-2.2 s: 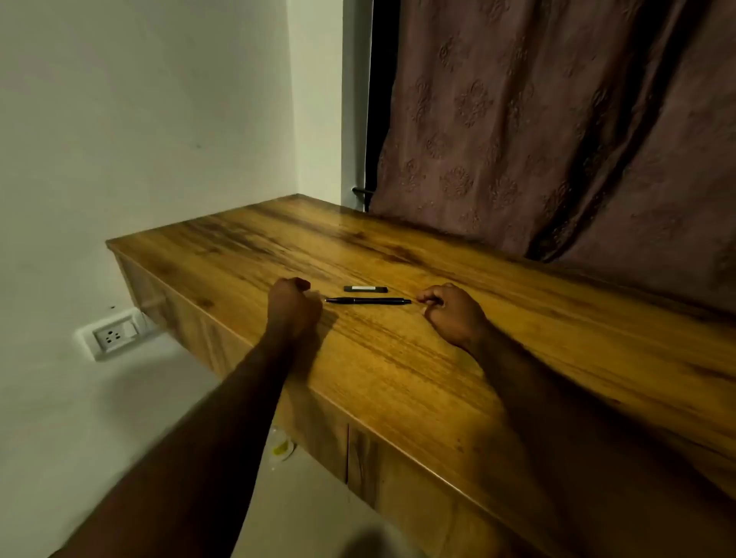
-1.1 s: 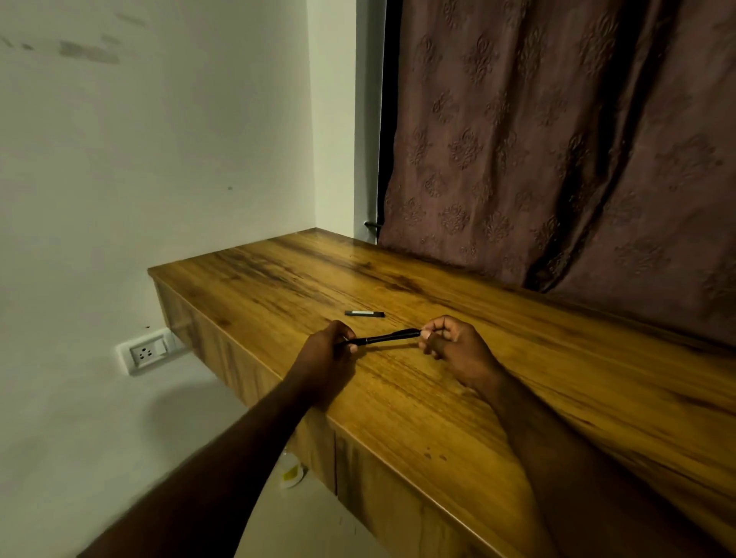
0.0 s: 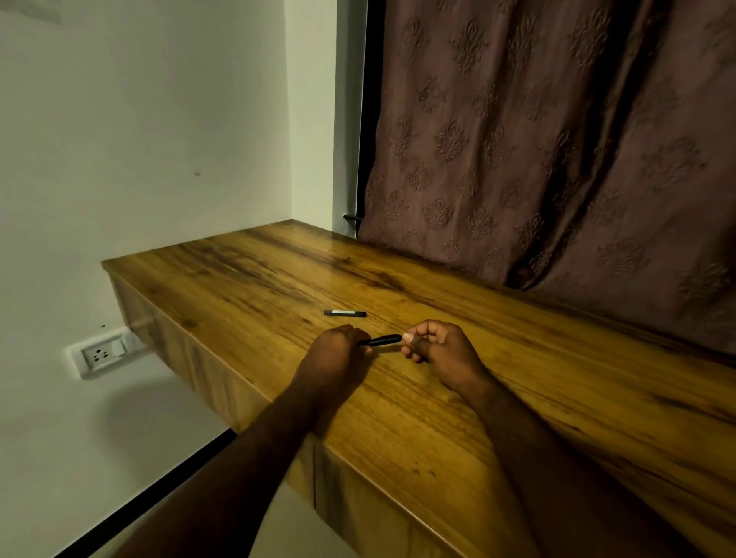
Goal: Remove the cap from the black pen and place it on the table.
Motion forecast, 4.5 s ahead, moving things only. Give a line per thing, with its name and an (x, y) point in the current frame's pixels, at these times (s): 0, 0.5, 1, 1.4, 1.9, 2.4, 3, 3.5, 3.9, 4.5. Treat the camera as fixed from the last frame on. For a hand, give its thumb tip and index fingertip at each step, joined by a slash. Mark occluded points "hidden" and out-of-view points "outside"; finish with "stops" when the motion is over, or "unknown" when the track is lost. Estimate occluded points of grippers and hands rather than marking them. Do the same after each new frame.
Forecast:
tiny pen plug with pin: hidden hidden hidden hidden hidden hidden hidden hidden (419, 341) (432, 352)
right hand: (404, 337)/(402, 339) (412, 336)/(408, 335) (409, 332)/(404, 333) (412, 335)/(408, 334) (424, 335)/(411, 334) (425, 340)/(409, 324) (441, 320)/(438, 323) (415, 338)/(411, 339) (424, 336)/(421, 341) (432, 350)/(432, 353)

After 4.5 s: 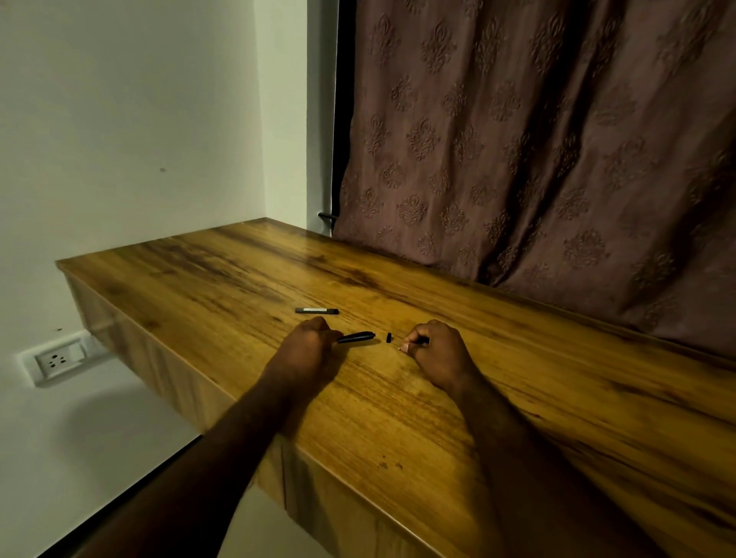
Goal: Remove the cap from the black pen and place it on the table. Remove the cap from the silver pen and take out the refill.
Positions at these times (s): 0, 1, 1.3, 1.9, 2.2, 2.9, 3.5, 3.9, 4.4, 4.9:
black pen: (343, 338) (349, 336) (360, 340) (354, 348) (369, 365) stops
slim silver refill case: (316, 311) (316, 311) (316, 311) (316, 311) (316, 311) (317, 310) (311, 306) (315, 323) (381, 364) (380, 368)
black refill case cap: (333, 311) (333, 311) (333, 311) (333, 311) (333, 311) (335, 311) (325, 301) (334, 312) (405, 360) (401, 364)
left hand: (348, 338)/(345, 349) (359, 340)/(348, 337) (342, 349)/(339, 344) (325, 351)/(325, 346) (290, 315)/(292, 318) (315, 318)/(308, 308) (304, 314)/(299, 317) (305, 332)/(306, 334) (365, 371)/(368, 371) (367, 369)/(365, 379)
right hand: (403, 346)/(402, 349) (373, 339)/(375, 319) (379, 337)/(375, 327) (374, 345)/(371, 335) (409, 314)/(406, 327) (364, 353)/(362, 343) (397, 320)/(394, 332) (389, 309)/(397, 340) (413, 347)/(403, 363) (402, 360)/(398, 361)

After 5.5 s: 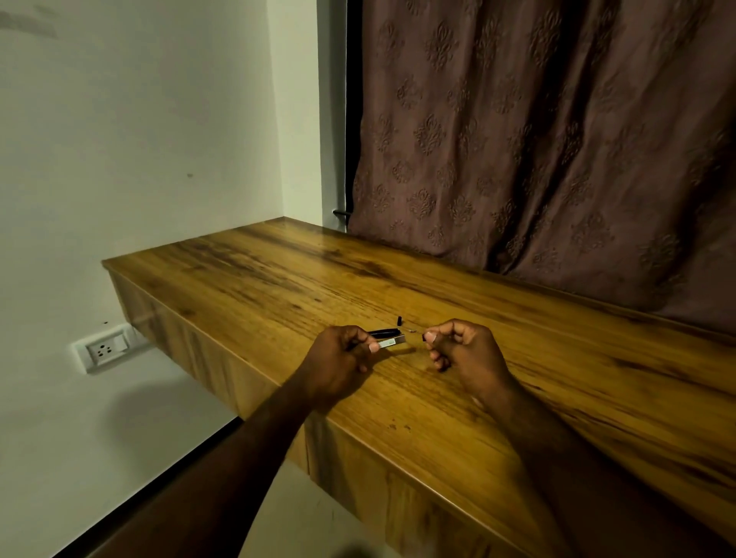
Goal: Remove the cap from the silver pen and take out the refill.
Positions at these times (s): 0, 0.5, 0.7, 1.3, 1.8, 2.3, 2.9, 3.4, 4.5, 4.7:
slim silver refill case: (385, 343) (382, 339) (383, 338) (384, 342) (383, 345) (376, 338) (375, 337) (375, 335) (372, 334) (369, 333)
black refill case cap: (424, 337) (428, 356) (428, 355) (437, 353) hidden hidden hidden hidden hidden hidden
left hand: (375, 344)/(374, 352) (374, 341)/(376, 347) (374, 342)/(376, 347) (375, 342)/(377, 350) (375, 343)/(379, 344) (362, 331)/(369, 322) (360, 328)/(368, 316) (361, 330)/(368, 317) (358, 332)/(364, 325) (356, 332)/(360, 325)
right hand: (430, 336)/(425, 339) (436, 358)/(423, 350) (430, 356)/(422, 350) (446, 335)/(434, 328) (406, 345)/(402, 348) (398, 345)/(392, 346) (396, 344)/(389, 346) (393, 340)/(386, 341) (402, 332)/(388, 338) (402, 334)/(387, 337)

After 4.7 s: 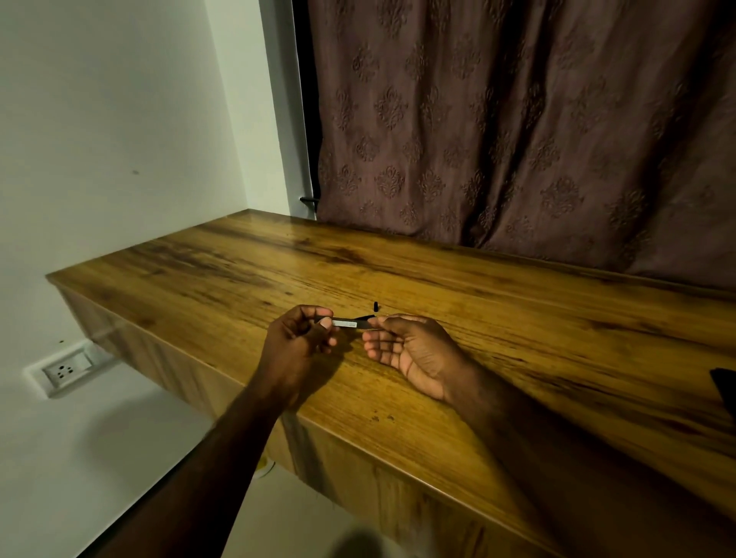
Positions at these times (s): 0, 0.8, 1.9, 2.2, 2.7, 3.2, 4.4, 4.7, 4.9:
slim silver refill case: (343, 323) (342, 324) (327, 310) (327, 312) (331, 315) (336, 322) (336, 318) (329, 314) (323, 308)
left hand: (329, 323)/(333, 316) (325, 325)/(331, 315) (313, 314)/(318, 314) (313, 319)/(318, 316) (314, 322)/(320, 317) (319, 324)/(329, 320) (320, 323)/(331, 316) stops
right hand: (378, 320)/(363, 325) (371, 329)/(366, 332) (397, 310)/(391, 314) (396, 309)/(390, 313) (392, 313)/(386, 316) (387, 310)/(383, 315) (396, 298)/(390, 306) (415, 290)/(408, 297) (416, 289)/(410, 294)

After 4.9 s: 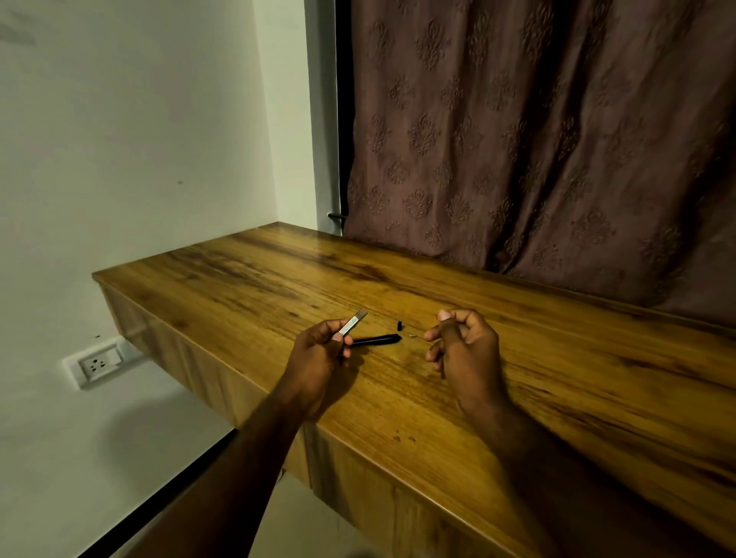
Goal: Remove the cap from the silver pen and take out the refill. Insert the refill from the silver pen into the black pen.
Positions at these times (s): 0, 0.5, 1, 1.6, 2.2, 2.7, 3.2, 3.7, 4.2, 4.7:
slim silver refill case: (350, 324) (347, 321) (348, 322) (351, 323) (353, 323) (353, 323) (353, 323) (357, 327) (364, 331) (368, 334)
black refill case cap: hidden (438, 358) (438, 358) (438, 358) (438, 358) (438, 358) (438, 358) (438, 358) (438, 357) (430, 337)
left hand: (341, 337)/(355, 327) (345, 331)/(351, 329) (346, 332)/(353, 331) (347, 333)/(357, 332) (349, 332)/(360, 329) (349, 332)/(359, 332) (351, 333)/(360, 326) (353, 337)/(362, 334) (358, 338)/(369, 334) (362, 341)/(373, 336)
right hand: (443, 312)/(436, 317) (449, 322)/(445, 327) (438, 355)/(441, 362) (412, 336)/(420, 343) (414, 336)/(419, 344) (415, 338)/(419, 345) (409, 340)/(419, 346) (454, 336)/(446, 333) (433, 353)/(432, 349) (430, 338)/(428, 334)

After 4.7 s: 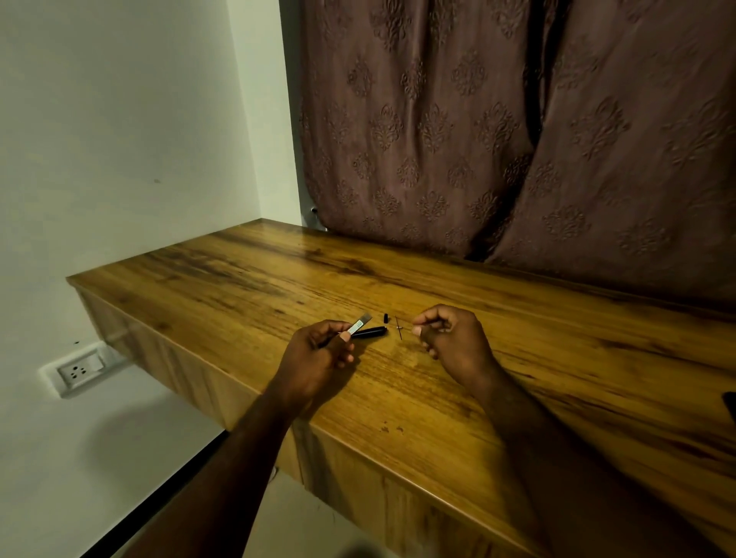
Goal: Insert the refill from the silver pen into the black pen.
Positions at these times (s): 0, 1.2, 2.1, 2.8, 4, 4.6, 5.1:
slim silver refill case: (354, 328) (365, 335) (363, 333) (360, 334) (320, 310) stops
black refill case cap: (416, 328) (384, 325) (383, 323) (378, 326) (338, 308) (333, 306) (332, 305)
left hand: (348, 335)/(359, 329) (356, 340)/(363, 335) (354, 338)/(356, 334) (351, 340)/(355, 336) (308, 318)/(306, 316) (305, 320)/(302, 318) (298, 307)/(297, 320)
right hand: (416, 329)/(414, 325) (391, 325)/(385, 318) (394, 327)/(384, 318) (383, 330)/(380, 322) (384, 324)/(378, 332) (383, 325)/(377, 331) (426, 304)/(424, 316)

